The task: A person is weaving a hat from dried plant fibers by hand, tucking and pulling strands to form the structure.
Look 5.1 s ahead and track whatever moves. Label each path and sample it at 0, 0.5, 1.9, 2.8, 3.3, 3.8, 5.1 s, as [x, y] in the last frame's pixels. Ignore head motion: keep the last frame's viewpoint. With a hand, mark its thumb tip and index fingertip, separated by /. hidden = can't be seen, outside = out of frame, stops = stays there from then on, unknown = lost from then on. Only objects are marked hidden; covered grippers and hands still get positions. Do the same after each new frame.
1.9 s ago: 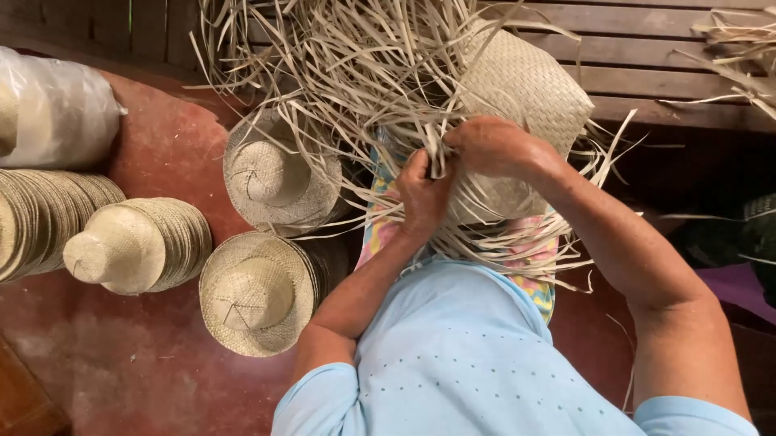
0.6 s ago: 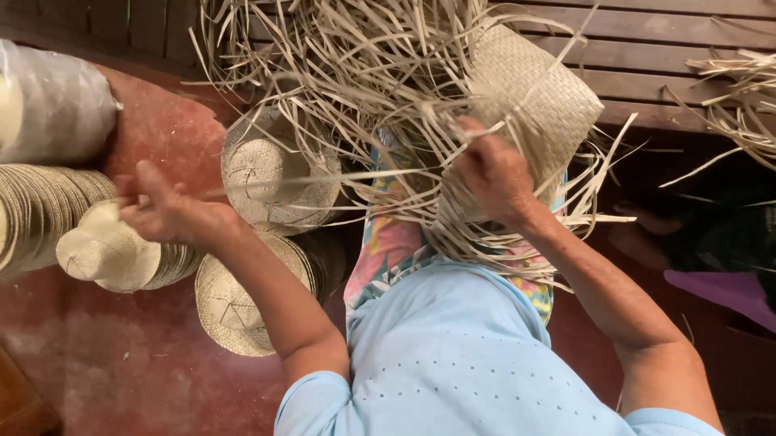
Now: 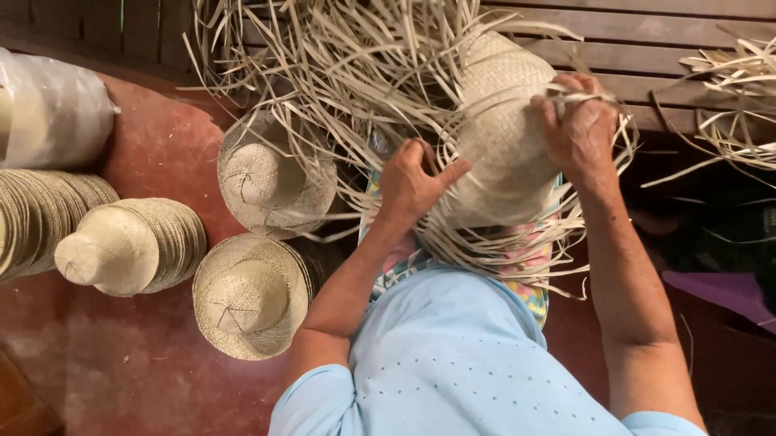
partly woven straw hat with loose strands: [503, 127] [504, 137] [530, 93] [561, 122] [527, 142] [549, 117] [556, 42]
left hand: [467, 168]/[428, 168] [343, 103]/[367, 137] [442, 180]/[435, 176] [575, 107]/[583, 82] outside outside/[148, 56] [485, 13]/[435, 36]
right hand: [540, 99]/[554, 83] [573, 108]/[578, 99] [600, 49]/[595, 21] [516, 188]/[519, 166] [520, 214]/[515, 206] [548, 178]/[562, 149] [558, 119]/[568, 100]

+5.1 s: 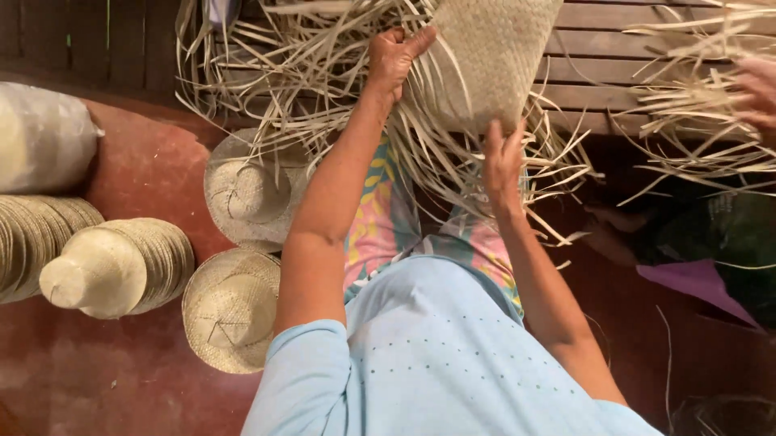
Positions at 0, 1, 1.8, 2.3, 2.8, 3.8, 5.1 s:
partly woven straw hat with loose strands: [487, 58] [468, 49] [477, 66] [489, 64] [485, 58] [498, 58] [443, 20]
left hand: [432, 33]/[391, 54] [505, 42]/[539, 27] [373, 71]/[414, 32] outside [404, 229]/[389, 191] [469, 153]/[493, 98] [390, 66]/[378, 49]
right hand: [497, 123]/[510, 106] [496, 105]/[479, 116] [555, 67]/[553, 57] [591, 52]/[587, 46] [620, 29]/[607, 35] [588, 124]/[587, 112] [393, 150]/[417, 109]

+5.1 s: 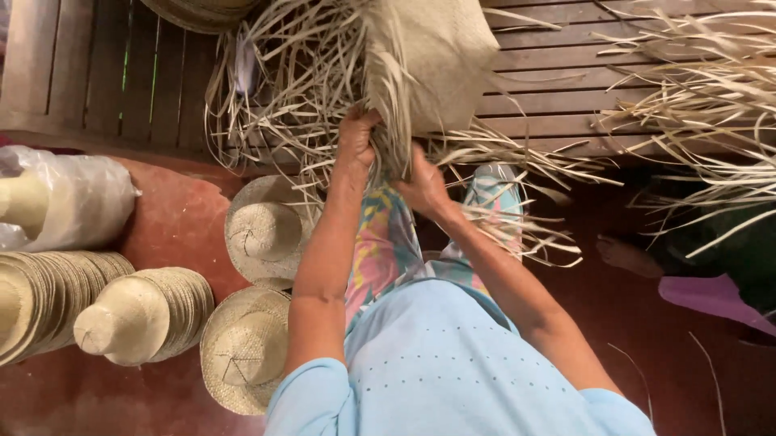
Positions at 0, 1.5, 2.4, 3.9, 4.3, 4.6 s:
partly woven straw hat with loose strands: [424, 67] [409, 64] [406, 84] [429, 74] [424, 65] [420, 67]
left hand: [385, 107]/[374, 96] [392, 128]/[392, 91] [365, 115]/[373, 101] [406, 234]/[371, 190] [410, 228]/[377, 194] [412, 228]/[376, 191]
right hand: [390, 177]/[410, 141] [417, 165]/[430, 160] [425, 183]/[426, 168] [426, 163]/[431, 161] [532, 192]/[538, 186] [510, 195]/[514, 194]

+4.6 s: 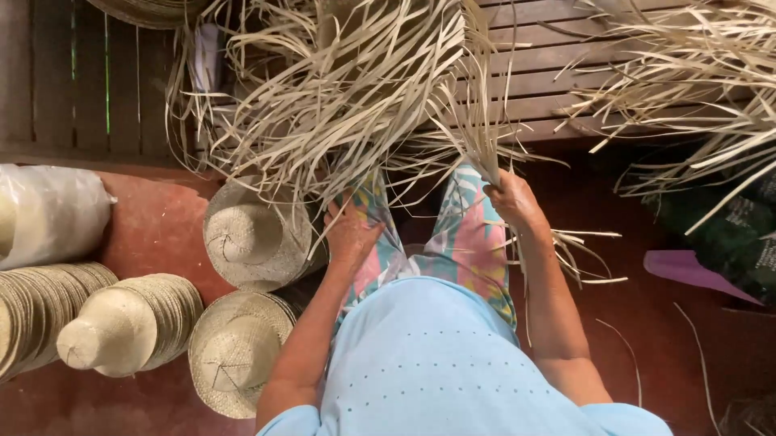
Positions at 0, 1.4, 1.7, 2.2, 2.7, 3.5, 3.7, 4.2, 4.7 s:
partly woven straw hat with loose strands: [382, 61] [399, 59] [396, 81] [389, 81] [356, 77] [388, 99] [374, 83] [375, 78] [331, 91]
left hand: [387, 229]/[347, 193] [435, 361]/[442, 350] [430, 252]/[415, 263] [336, 153]/[312, 105] [298, 156]/[281, 124] [372, 246]/[326, 204] [338, 191]/[308, 175] [364, 89]/[348, 89] [252, 98]/[275, 85]
right hand: [485, 189]/[489, 187] [455, 220]/[459, 221] [411, 224]/[414, 222] [402, 233]/[396, 228] [403, 242]/[394, 237] [391, 163]/[392, 153] [370, 176]/[366, 174] [375, 207]/[366, 204] [326, 243]/[333, 203]

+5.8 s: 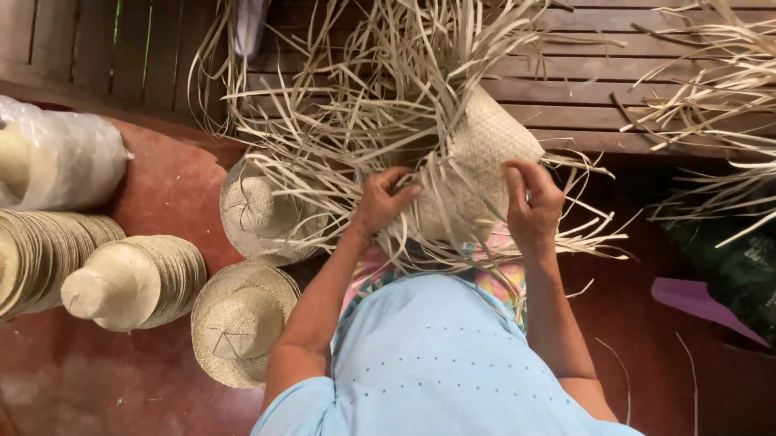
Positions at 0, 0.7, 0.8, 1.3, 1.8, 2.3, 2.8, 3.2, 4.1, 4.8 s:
partly woven straw hat with loose strands: [470, 163] [481, 161] [480, 162] [481, 162] [484, 165] [478, 161] [484, 159] [485, 160] [489, 163] [480, 160]
left hand: [420, 188]/[416, 174] [456, 163]/[446, 164] [441, 152]/[440, 155] [370, 115]/[371, 122] [415, 161]/[409, 169] [332, 159]/[324, 150] [438, 188]/[423, 196] [449, 179]/[439, 191] [444, 176]/[447, 173] [430, 178]/[430, 183]
right hand: [509, 172]/[497, 166] [443, 203]/[439, 210] [444, 204]/[442, 212] [448, 197]/[436, 202] [451, 198]/[444, 195] [443, 198]/[437, 199] [443, 198]/[435, 201] [437, 198]/[431, 204] [431, 205]/[432, 212] [440, 204]/[436, 210]

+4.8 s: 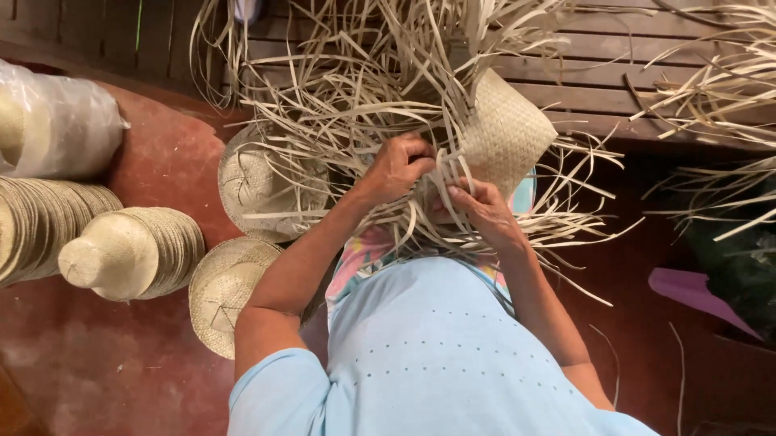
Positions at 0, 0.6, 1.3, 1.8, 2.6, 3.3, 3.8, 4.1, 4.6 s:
partly woven straw hat with loose strands: [489, 143] [489, 145] [486, 150] [476, 153] [484, 150] stops
left hand: [435, 161]/[435, 165] [443, 165]/[441, 163] [443, 167]/[441, 169] [439, 167]/[436, 169] [434, 162]/[437, 173] [437, 166]/[443, 172] [445, 167]/[446, 169] [447, 164]/[448, 163] [451, 177]/[449, 172]
right hand: [444, 188]/[440, 194] [470, 177]/[457, 187] [489, 170]/[497, 142] [502, 103]/[532, 88] [447, 157]/[443, 153] [448, 165]/[443, 164] [468, 177]/[460, 175] [450, 193]/[452, 184] [467, 177]/[457, 165]

